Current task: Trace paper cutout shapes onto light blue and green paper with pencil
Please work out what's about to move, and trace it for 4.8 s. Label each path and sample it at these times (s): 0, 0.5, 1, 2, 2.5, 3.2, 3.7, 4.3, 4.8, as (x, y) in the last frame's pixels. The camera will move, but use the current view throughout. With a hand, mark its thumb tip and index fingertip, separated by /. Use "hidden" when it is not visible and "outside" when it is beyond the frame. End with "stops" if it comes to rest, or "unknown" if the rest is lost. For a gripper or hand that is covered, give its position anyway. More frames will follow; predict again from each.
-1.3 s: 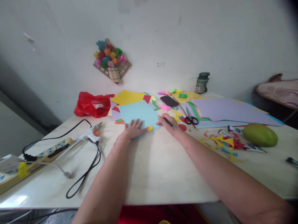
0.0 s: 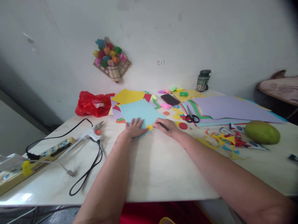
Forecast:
black pencil: (164, 127) (167, 123) (166, 117) (162, 116) (162, 116) (160, 111) (157, 113) (154, 112) (153, 112)
right hand: (154, 125)/(155, 127) (158, 120)/(156, 122) (155, 117)/(154, 118) (151, 119)/(151, 122) (151, 119)/(152, 123) (151, 120)/(151, 121) (149, 120)/(149, 122) (147, 121)/(149, 122) (146, 121)/(149, 123)

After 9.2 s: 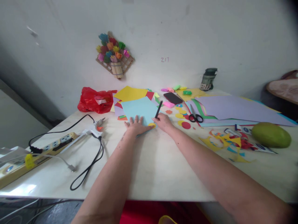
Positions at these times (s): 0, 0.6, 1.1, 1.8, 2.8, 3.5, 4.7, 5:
right hand: (153, 118)/(154, 120) (153, 119)/(155, 121) (154, 119)/(156, 121) (154, 119)/(156, 121) (154, 121)/(157, 123) (153, 121)/(156, 124) (152, 122)/(155, 125) (151, 123)/(155, 126)

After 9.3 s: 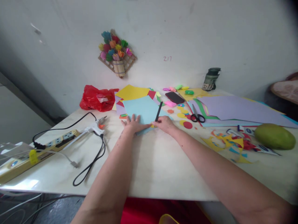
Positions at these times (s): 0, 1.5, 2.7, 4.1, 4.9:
right hand: (152, 123)/(155, 125) (149, 121)/(151, 123) (148, 122)/(151, 124) (150, 120)/(151, 122) (151, 118)/(151, 119)

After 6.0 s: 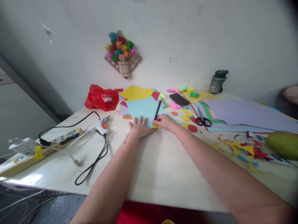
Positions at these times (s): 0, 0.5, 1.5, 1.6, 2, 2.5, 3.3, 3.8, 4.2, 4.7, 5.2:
black pencil: (158, 110) (157, 111) (157, 111) (157, 111) (158, 111) (159, 110) (162, 109) (168, 108) (167, 110) stops
yellow paper circle cutout: (156, 127) (156, 127) hidden hidden hidden hidden (157, 126) (157, 126) (157, 126) (154, 126) (150, 129)
right hand: (151, 122)/(156, 125) (151, 123)/(156, 125) (151, 122)/(156, 125) (151, 122)/(156, 124) (151, 121)/(155, 123) (152, 120)/(155, 122) (155, 119)/(157, 121) (159, 114)/(160, 116) (158, 116)/(158, 117) (160, 115)/(159, 116) (161, 114)/(160, 115)

